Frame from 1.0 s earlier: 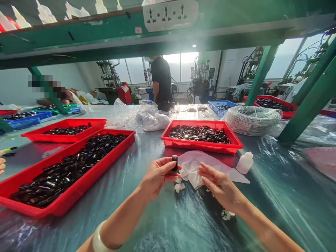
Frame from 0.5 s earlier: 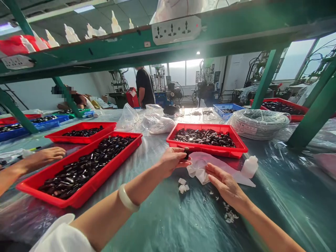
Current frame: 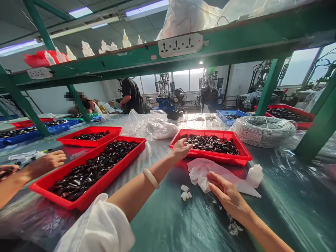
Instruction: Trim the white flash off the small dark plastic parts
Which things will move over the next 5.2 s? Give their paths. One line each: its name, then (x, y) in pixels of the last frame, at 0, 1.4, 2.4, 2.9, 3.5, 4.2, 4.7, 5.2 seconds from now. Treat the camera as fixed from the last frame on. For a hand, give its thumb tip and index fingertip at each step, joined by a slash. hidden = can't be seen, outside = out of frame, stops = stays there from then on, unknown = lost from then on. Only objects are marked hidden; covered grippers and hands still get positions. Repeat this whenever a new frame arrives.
handful of dark plastic parts: hidden hidden (158, 178) (173, 192) (167, 181) stops
small dark plastic part: hidden hidden hidden hidden hidden (183, 193) (191, 204) (201, 186)
right hand: (208, 184)/(205, 173) (209, 188)/(207, 178) (209, 187)/(205, 177) (209, 188)/(205, 178) (209, 189)/(205, 180) (208, 192)/(203, 184) (191, 212)/(192, 225) (200, 195)/(197, 201)

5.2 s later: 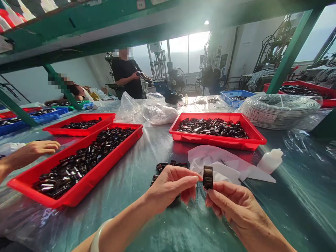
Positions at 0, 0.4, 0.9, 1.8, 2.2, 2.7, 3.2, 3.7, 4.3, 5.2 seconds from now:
small dark plastic part: (208, 178) (210, 175) (201, 184) (197, 185) (207, 199) (208, 202) (210, 206) stops
small white squeeze bottle: (270, 162) (270, 162) (270, 162) (268, 155) (225, 175) (224, 179) (224, 181) (224, 183) (225, 185) (224, 183)
left hand: (200, 177)/(205, 183) (207, 186)/(206, 191) (208, 185)/(209, 196) (205, 187)/(208, 196) (213, 205)/(214, 212) (213, 208)/(215, 216) (216, 210)/(216, 221) (215, 213)/(216, 222) (214, 211)/(216, 224) (214, 212)/(212, 225)
right hand: (208, 190)/(203, 196) (211, 188)/(206, 196) (203, 198)/(200, 208) (259, 151)/(261, 152) (236, 173)/(219, 159) (238, 174)/(216, 166) (236, 175)/(214, 170) (234, 176)/(215, 173) (234, 179)/(214, 177) (233, 177)/(214, 173)

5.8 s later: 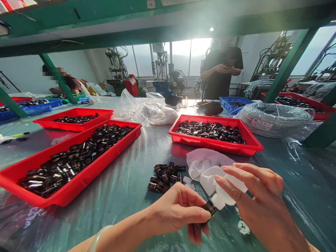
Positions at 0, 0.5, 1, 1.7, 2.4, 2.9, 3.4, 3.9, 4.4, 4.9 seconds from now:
small dark plastic part: (209, 210) (210, 211) (211, 212) (209, 209) (199, 201) (193, 193) (184, 172) (193, 184) (197, 187) (201, 197)
small white squeeze bottle: (228, 190) (227, 191) (227, 191) (226, 186) (263, 163) (260, 166) stops
left hand: (216, 215)/(213, 231) (217, 216)/(214, 232) (218, 217)/(213, 235) (216, 220)/(216, 227) (207, 216)/(199, 207) (196, 200)/(191, 197) (193, 176)/(194, 179) (200, 192)/(204, 197) (204, 197)/(208, 200) (209, 208)/(210, 210)
right hand: (235, 184)/(216, 180) (234, 185)/(217, 180) (234, 184)/(217, 180) (236, 181)/(217, 173) (250, 165)/(255, 166) (259, 153)/(284, 142) (196, 194)/(188, 192) (198, 191)/(199, 203) (207, 184)/(203, 187) (209, 191)/(207, 196)

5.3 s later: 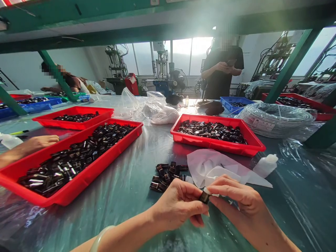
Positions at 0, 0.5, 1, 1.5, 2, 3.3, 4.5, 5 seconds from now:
small dark plastic part: (204, 198) (205, 202) (203, 194) (205, 198) (208, 204) (207, 204) (200, 181) hidden
small white plastic piece: (207, 190) (207, 195) (206, 188) (210, 195) (210, 197) (209, 198) hidden hidden
left hand: (213, 210)/(213, 214) (211, 215)/(212, 219) (211, 207)/(211, 214) (213, 211)/(213, 215) (214, 217)/(215, 222) (210, 218)/(212, 224) (209, 187)/(206, 196) (210, 135)/(210, 136)
right hand: (212, 198)/(206, 199) (213, 202)/(203, 199) (215, 190)/(209, 195) (216, 196)/(220, 206) (214, 193)/(217, 206) (216, 202)/(212, 211) (231, 219)/(224, 231) unknown

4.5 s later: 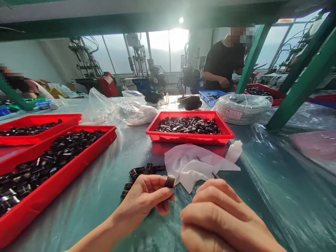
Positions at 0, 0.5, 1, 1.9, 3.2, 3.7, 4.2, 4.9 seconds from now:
small dark plastic part: hidden hidden hidden (177, 183) (182, 179) (194, 197) (198, 203) (198, 206)
small white squeeze bottle: (234, 152) (234, 152) (234, 152) (234, 152) (235, 151) (209, 174) (209, 180) (209, 184)
left hand: (178, 188)/(176, 198) (181, 133)/(181, 134) (176, 146)/(176, 145) (183, 176)/(179, 173) (190, 185)/(194, 195) (203, 208)/(204, 215) (204, 214)/(206, 220) (204, 215)/(205, 222)

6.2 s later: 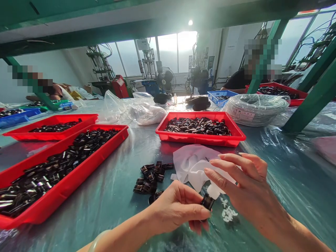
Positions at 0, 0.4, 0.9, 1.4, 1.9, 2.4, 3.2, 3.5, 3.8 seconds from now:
small dark plastic part: (207, 203) (207, 203) (210, 205) (204, 201) (192, 192) (182, 178) (172, 169) (177, 171) (185, 176)
small white squeeze bottle: (221, 181) (221, 183) (221, 183) (223, 171) (249, 153) (247, 159) stops
left hand: (214, 212)/(214, 222) (212, 213)/(213, 221) (215, 215)/(214, 226) (215, 216)/(212, 211) (205, 203)/(186, 201) (199, 184)/(186, 186) (187, 173)/(182, 176) (190, 177)/(188, 178) (194, 183)/(196, 184)
right hand: (220, 177)/(207, 173) (219, 179)/(207, 176) (219, 179)/(206, 175) (224, 167)/(213, 155) (238, 156)/(243, 154) unknown

